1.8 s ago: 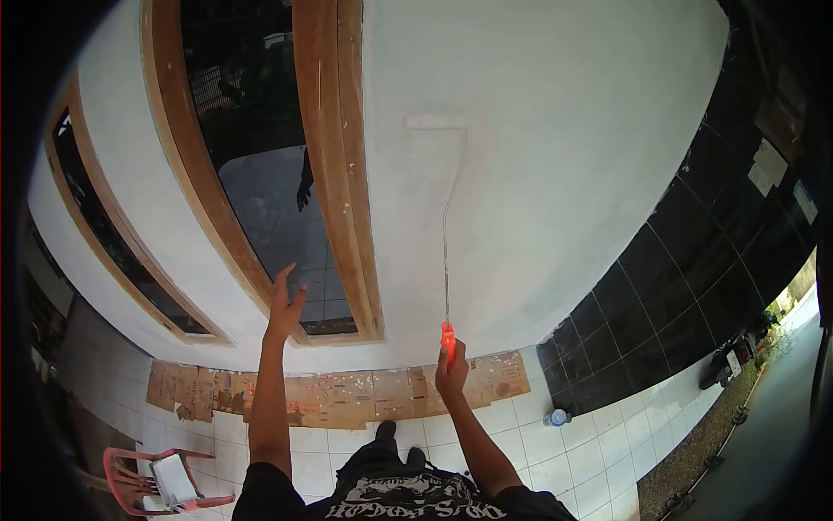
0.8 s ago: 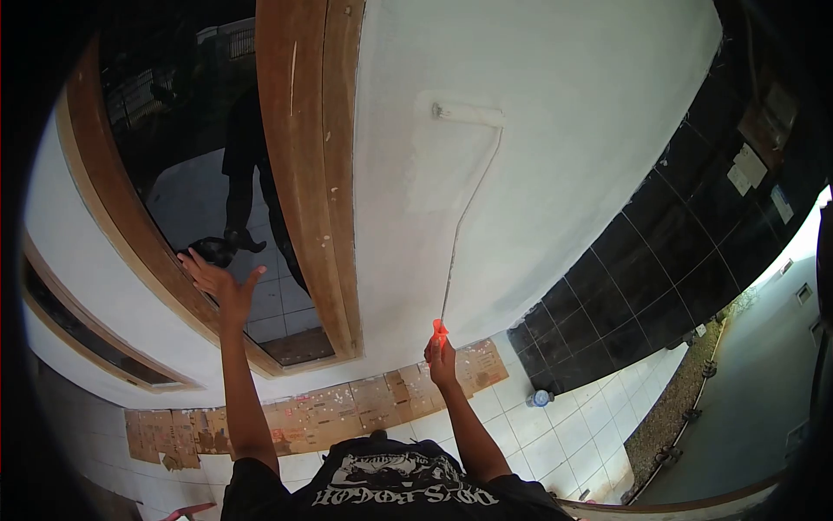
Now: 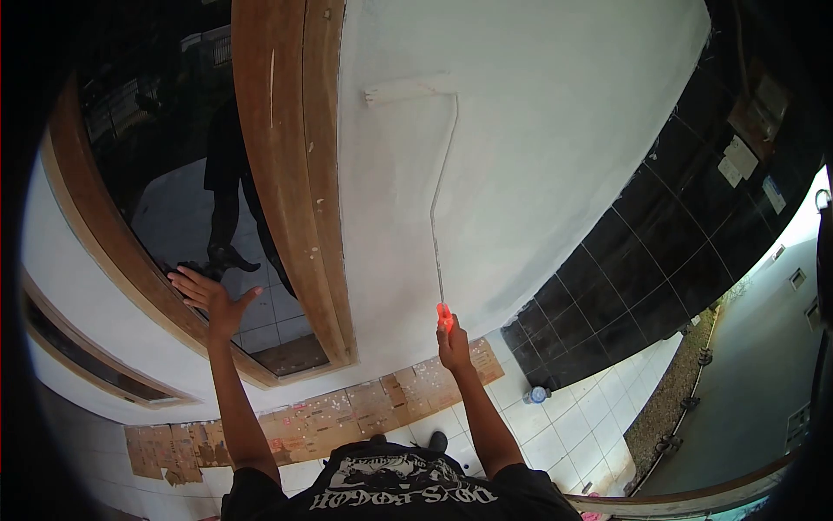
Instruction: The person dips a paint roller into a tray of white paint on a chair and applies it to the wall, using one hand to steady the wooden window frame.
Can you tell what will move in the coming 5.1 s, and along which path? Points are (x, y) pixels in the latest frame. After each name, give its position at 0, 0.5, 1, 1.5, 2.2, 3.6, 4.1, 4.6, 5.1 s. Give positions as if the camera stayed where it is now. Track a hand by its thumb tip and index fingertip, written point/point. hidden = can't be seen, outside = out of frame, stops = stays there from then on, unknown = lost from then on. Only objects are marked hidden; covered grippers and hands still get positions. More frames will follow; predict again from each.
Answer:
paint roller with orange handle: (432, 212) (408, 304) (406, 258) (399, 262) (400, 293) (402, 264) (397, 260) (396, 259) (413, 191)
left hand: (256, 287)/(180, 271) (258, 299)/(184, 273) (229, 282)/(167, 276) (182, 273)/(135, 288) (170, 282)/(134, 291) (173, 282)/(136, 291) unknown
right hand: (441, 322)/(442, 322) (408, 387)/(406, 383) (397, 360)/(395, 348) (392, 361)/(390, 362) (391, 380)/(387, 384) (390, 362)/(388, 351) (389, 357)/(393, 341) (384, 359)/(379, 352) (384, 319)/(389, 302)

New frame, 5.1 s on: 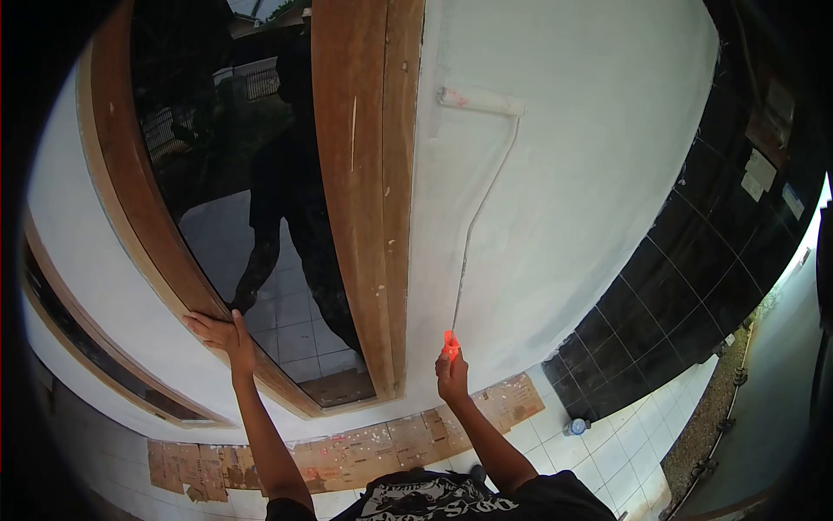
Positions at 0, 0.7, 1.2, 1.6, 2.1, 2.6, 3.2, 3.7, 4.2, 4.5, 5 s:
paint roller with orange handle: (469, 232) (455, 280) (461, 243) (470, 209) (457, 291) (465, 314) (480, 308) (494, 261) (490, 279) (494, 308) (493, 251)
right hand: (443, 353)/(446, 337) (439, 387)/(437, 375) (442, 363)/(440, 351) (442, 349)/(442, 334) (437, 393)/(434, 381) (451, 407)/(442, 414) (474, 395)/(467, 406) (488, 360)/(478, 361) (505, 363)/(500, 368) (513, 379)/(508, 380) (514, 345)/(507, 347)

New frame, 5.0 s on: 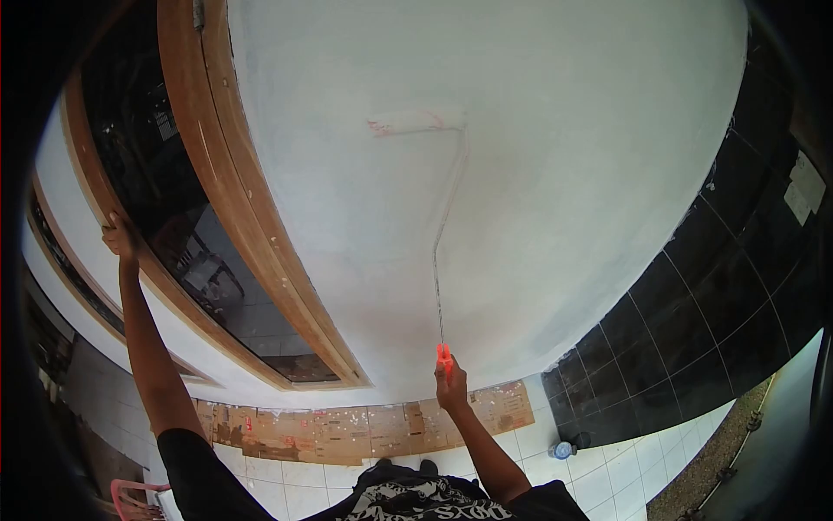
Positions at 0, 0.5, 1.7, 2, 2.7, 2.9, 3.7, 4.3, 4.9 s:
paint roller with orange handle: (435, 250) (420, 258) (366, 168) (351, 139) (373, 262) (366, 205) (367, 188) (377, 186) (345, 105)
left hand: (112, 211)/(103, 226) (119, 210)/(107, 225) (113, 241)/(96, 244) stops
right hand: (439, 362)/(438, 361) (427, 370)/(430, 368) (337, 346)/(349, 335) (328, 335)/(334, 338) (336, 397)/(357, 377) (336, 368)/(340, 368) (339, 357)/(341, 364) (348, 353)/(351, 354) (331, 309)/(343, 320)

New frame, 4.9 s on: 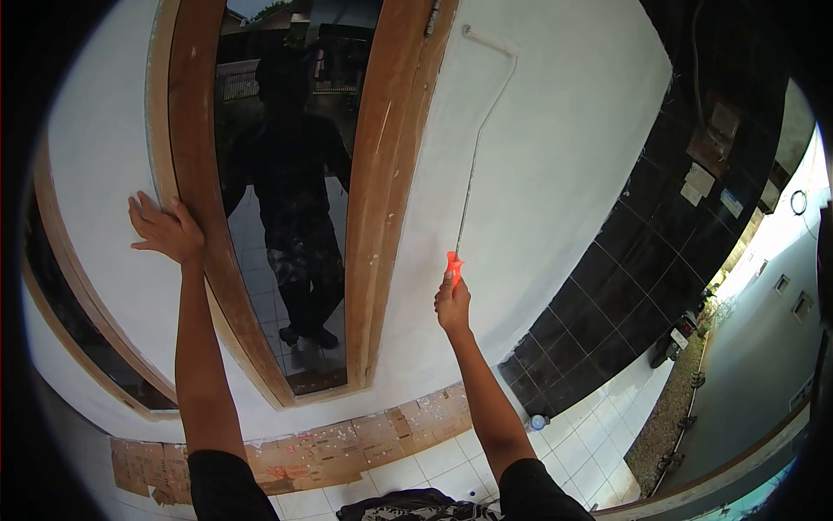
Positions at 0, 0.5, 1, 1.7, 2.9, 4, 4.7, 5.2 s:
paint roller with orange handle: (478, 133) (472, 147) (421, 330) (416, 338) (438, 318) (468, 286) (475, 249) (446, 329)
right hand: (450, 265)/(444, 279) (444, 280)/(436, 285) (416, 417)/(415, 408) (407, 426)/(398, 429) (408, 403)/(397, 413) (447, 374)/(441, 384) (454, 341)/(446, 349) (462, 390)/(460, 393)

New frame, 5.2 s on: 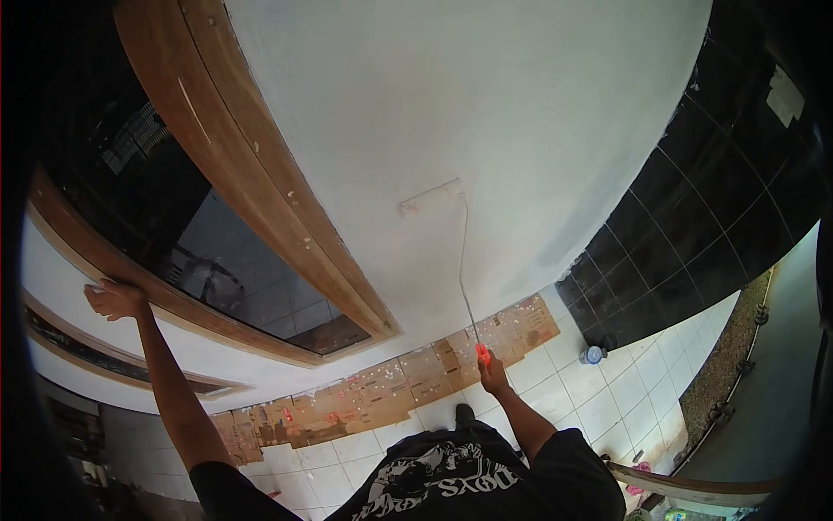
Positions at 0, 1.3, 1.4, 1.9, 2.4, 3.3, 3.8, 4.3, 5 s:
paint roller with orange handle: (461, 277) (424, 268) (424, 226) (421, 266) (425, 222) (423, 256) (420, 207) (421, 195) (426, 242)
left hand: (101, 279)/(85, 287) (100, 288)/(85, 286) (98, 288)/(85, 287) (97, 293)/(83, 290) stops
right hand: (478, 357)/(480, 356) (423, 361)/(421, 364) (414, 335)/(411, 340) (405, 370)/(402, 366) (402, 345)/(399, 355) (406, 365)/(407, 352) (401, 335)/(401, 346) (403, 328)/(400, 338) (407, 361)/(405, 370)

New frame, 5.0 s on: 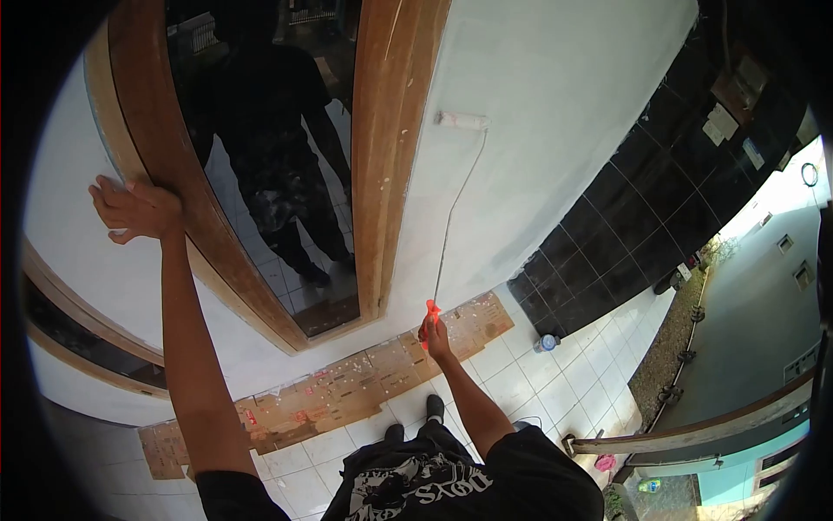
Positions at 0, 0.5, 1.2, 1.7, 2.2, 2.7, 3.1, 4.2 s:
paint roller with orange handle: (452, 210) (420, 276) (428, 284) (450, 256) (447, 219) (455, 229) (464, 275) (483, 196)
left hand: (130, 179)/(105, 171) (132, 175)/(104, 172) (133, 171)/(102, 174) (136, 165)/(97, 177) (131, 168)/(95, 182) (132, 167)/(93, 182) (126, 173)/(88, 187) (136, 166)/(97, 177)
right hand: (431, 315)/(425, 327) (415, 369)/(410, 380) (430, 364)/(424, 358) (467, 325)/(462, 323) (470, 282)/(466, 283) (477, 291)/(471, 293) (486, 333)/(480, 328) (486, 271)/(480, 283)

